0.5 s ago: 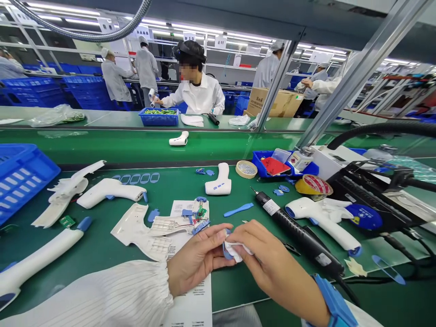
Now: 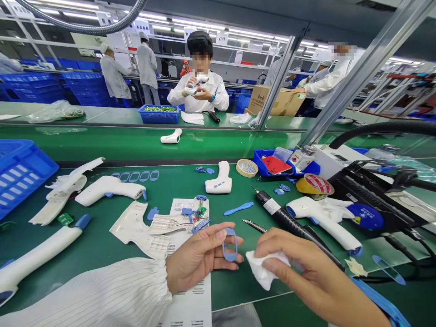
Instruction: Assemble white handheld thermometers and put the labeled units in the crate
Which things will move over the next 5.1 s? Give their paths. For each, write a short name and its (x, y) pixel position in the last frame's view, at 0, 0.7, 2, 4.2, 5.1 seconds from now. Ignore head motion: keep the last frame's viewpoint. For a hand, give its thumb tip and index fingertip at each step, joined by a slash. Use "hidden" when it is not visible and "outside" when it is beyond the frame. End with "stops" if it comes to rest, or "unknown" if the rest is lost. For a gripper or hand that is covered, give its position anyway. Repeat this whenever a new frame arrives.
white wiping cloth: (266, 267) (263, 270) (274, 263) (308, 147) (245, 243)
right hand: (264, 258)/(255, 262) (254, 259)/(248, 263) (282, 236)/(268, 235) (308, 137)/(308, 135) (239, 239)/(231, 242)

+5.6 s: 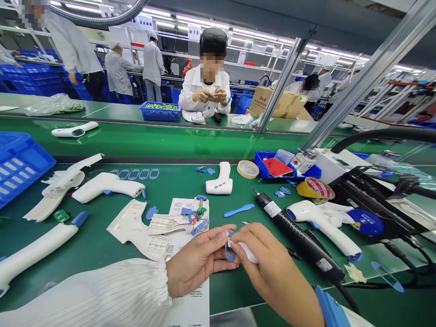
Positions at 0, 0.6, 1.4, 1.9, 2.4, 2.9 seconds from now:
white wiping cloth: (246, 251) (265, 260) (310, 255) (254, 251) (250, 274) (329, 216)
right hand: (239, 243)/(230, 247) (255, 256)/(246, 260) (300, 247)/(295, 244) (242, 247)/(236, 243) (247, 269)/(238, 278) (319, 207)/(312, 207)

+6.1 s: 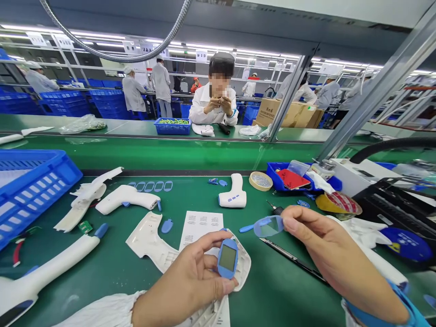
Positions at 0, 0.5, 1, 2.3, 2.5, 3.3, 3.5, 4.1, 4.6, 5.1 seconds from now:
blue-rimmed clear display cover: (268, 226) (286, 255) (242, 258) (232, 265) (231, 262) (231, 262) (232, 264) (232, 262) (232, 249) (242, 261)
thermometer shell half with electronics and display: (230, 272) (231, 276) (231, 280) (227, 282) (227, 280) (228, 279) (227, 280) (225, 281) (230, 261) (234, 278)
right hand: (285, 218)/(283, 225) (300, 238)/(299, 252) (250, 239)/(255, 252) (237, 247)/(238, 254) (237, 243)/(236, 251) (236, 249)/(234, 253) (232, 247)/(234, 255) (237, 242)/(232, 254) (228, 270)/(234, 241) (243, 271)/(237, 240)

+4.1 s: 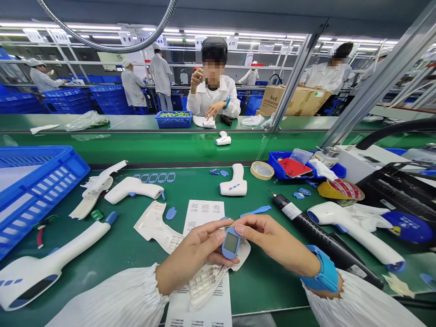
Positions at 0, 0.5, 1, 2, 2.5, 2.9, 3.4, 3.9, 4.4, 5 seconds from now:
blue-rimmed clear display cover: (231, 243) (230, 230) (239, 240) (232, 228) (229, 243) (232, 229) (229, 228) (217, 222) stops
thermometer shell half with electronics and display: (225, 259) (229, 241) (232, 256) (230, 237) (232, 234) (231, 236) (229, 236) (222, 241) (221, 242) (220, 244)
left hand: (226, 229)/(232, 220) (222, 225)/(227, 212) (228, 227)/(236, 230) (223, 227)/(230, 215) (219, 225)/(227, 212) (223, 235)/(229, 215) (229, 240)/(232, 217) (220, 218)/(225, 223) (218, 216)/(225, 224) (220, 216)/(224, 231)
right hand: (235, 224)/(231, 236) (227, 248)/(232, 223) (239, 248)/(234, 222) (236, 239)/(232, 246) (232, 256)/(228, 265) (236, 240)/(233, 248) (232, 241)/(231, 248) (238, 243)/(231, 239) (238, 235)/(231, 237) (236, 238)/(227, 239)

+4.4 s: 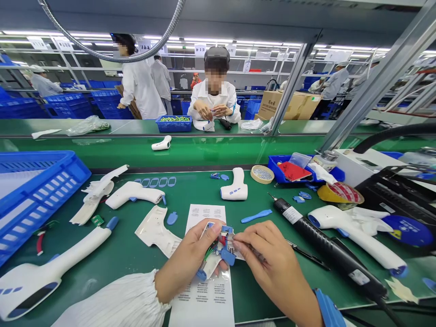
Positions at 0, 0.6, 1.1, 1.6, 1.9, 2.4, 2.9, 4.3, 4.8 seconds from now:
blue-rimmed clear display cover: (220, 228) (221, 228) (222, 233) (227, 241) (230, 249) (221, 231) (207, 237) (170, 235) (193, 243)
thermometer shell half with electronics and display: (223, 248) (222, 249) (220, 252) (231, 255) (229, 256) (223, 253) (215, 262) (173, 254) (198, 250)
empty white thermometer shell half: (157, 232) (157, 232) (157, 232) (157, 232) (157, 232) (157, 232) (157, 232) hidden (198, 273)
left hand: (220, 221)/(227, 229) (222, 221)/(226, 237) (225, 224)/(226, 245) (232, 243)/(233, 238) (231, 255)/(235, 241) (224, 225)/(227, 236) (214, 242)/(211, 238) (153, 230)/(178, 228) (192, 264)/(201, 239)
right hand: (240, 240)/(233, 242) (238, 243)/(230, 244) (241, 249)/(233, 256) (246, 260)/(243, 244) (241, 256)/(232, 247) (238, 267)/(235, 245) (238, 272)/(233, 252) unknown

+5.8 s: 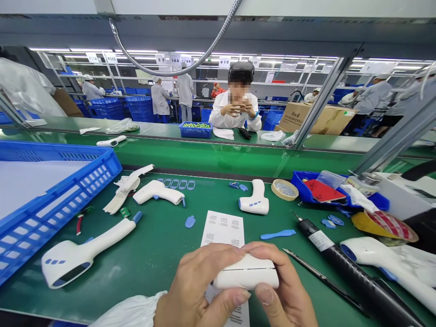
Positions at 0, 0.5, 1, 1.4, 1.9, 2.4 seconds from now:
blue-rimmed clear display cover: (236, 253) (224, 236) hidden hidden hidden hidden
thermometer shell half with electronics and display: (247, 262) (225, 244) (151, 246) (140, 257) (185, 238) (216, 242)
empty white thermometer shell half: (245, 277) (214, 253) (147, 260) (128, 267) (181, 249) (213, 254)
small blue battery cap: (190, 222) (190, 222) (190, 222) (189, 217) (219, 260) (232, 251)
left hand: (241, 287)/(248, 253) (190, 245)/(191, 221) (158, 256)/(161, 240) (145, 248)/(148, 230) (195, 257)/(197, 238) (220, 256)/(225, 242)
right hand: (264, 280)/(252, 256) (231, 284)/(223, 259) (194, 242)/(189, 231) (183, 224)/(185, 218) (217, 251)/(214, 252) (234, 243)/(229, 241)

